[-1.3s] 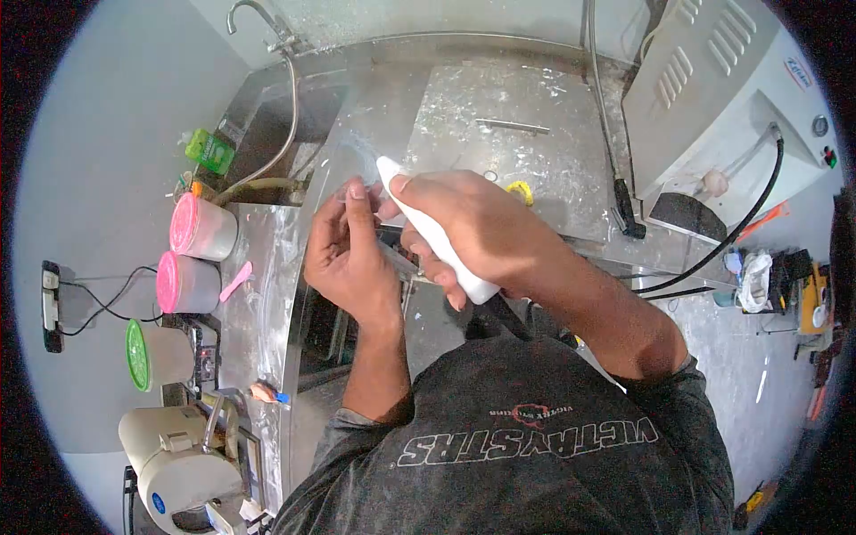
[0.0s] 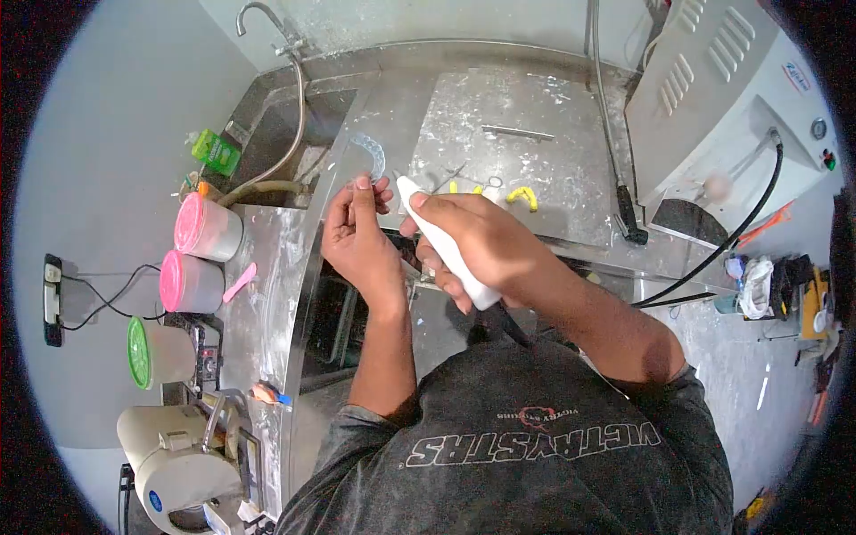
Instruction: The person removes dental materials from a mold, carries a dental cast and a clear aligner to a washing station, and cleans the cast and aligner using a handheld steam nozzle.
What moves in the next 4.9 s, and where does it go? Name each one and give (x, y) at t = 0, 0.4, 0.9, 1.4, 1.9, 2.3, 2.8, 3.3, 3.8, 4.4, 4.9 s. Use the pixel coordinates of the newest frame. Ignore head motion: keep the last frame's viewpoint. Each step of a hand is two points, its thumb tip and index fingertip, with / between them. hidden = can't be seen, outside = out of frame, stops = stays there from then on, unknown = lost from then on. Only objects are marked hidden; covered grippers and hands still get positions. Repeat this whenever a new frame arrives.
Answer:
white steam nozzle: (445, 243) (437, 230) (428, 219) (442, 183) (491, 213) (584, 196) (508, 277) (417, 271) (414, 250) stops
clear dental aligner: (374, 158) (377, 164) (375, 161) (400, 179) (350, 196) (356, 193) (345, 200) (345, 206) (343, 203) (337, 203) (336, 208)
left hand: (363, 182)/(369, 181) (375, 187)/(372, 181) (368, 192)/(370, 185) (371, 203)/(384, 191) (331, 220)/(332, 206) (325, 228)/(326, 208) (322, 230)/(318, 215) (322, 236)/(321, 221) (322, 231)/(322, 218) (311, 235)/(313, 219) (311, 240)/(316, 221)
right hand: (420, 198)/(410, 237) (411, 184)/(405, 224) (405, 177)/(397, 217) (404, 171)/(420, 191) (491, 209)/(475, 177) (581, 233)/(561, 158) (472, 261)/(442, 211) (416, 263)/(366, 228) (417, 252)/(360, 205) (409, 258)/(348, 203) (407, 262)/(346, 199)

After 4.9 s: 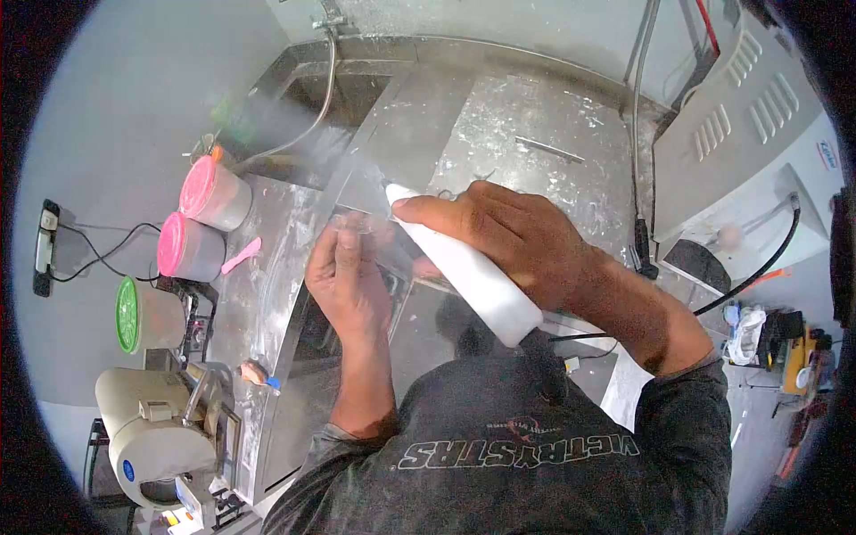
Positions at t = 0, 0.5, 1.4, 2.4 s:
white steam nozzle: (464, 267) (458, 267) (471, 270) (523, 194)
left hand: (343, 234)/(350, 213) (350, 238)/(349, 217) (361, 235)/(356, 217) (328, 261)/(332, 231)
right hand: (452, 276)/(406, 203) (446, 276)/(400, 199) (451, 279)/(419, 205) (459, 206)/(477, 130)

